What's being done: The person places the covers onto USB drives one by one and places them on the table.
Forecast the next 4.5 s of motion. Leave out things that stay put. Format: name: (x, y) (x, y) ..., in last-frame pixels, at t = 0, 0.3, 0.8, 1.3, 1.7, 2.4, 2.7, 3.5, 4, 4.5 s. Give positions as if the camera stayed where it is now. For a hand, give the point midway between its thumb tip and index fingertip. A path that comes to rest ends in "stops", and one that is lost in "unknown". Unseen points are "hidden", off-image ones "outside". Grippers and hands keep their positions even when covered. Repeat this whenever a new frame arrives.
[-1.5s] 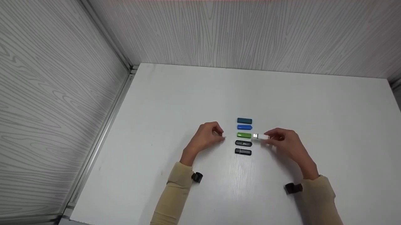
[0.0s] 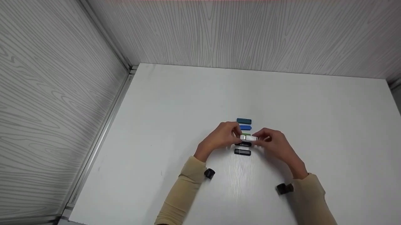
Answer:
white USB drive: (252, 138) (251, 138) (251, 135) (252, 134) (252, 134) (251, 127) (251, 122) (251, 113) stops
white USB cap: (242, 137) (243, 137) (243, 135) (244, 133) (244, 133) (244, 125) (244, 120) (243, 112) stops
left hand: (239, 135) (239, 134) (239, 132) (240, 132) (241, 132) (241, 123) (241, 118) (239, 109) stops
right hand: (250, 137) (249, 136) (249, 134) (250, 133) (250, 133) (249, 125) (250, 120) (250, 111) stops

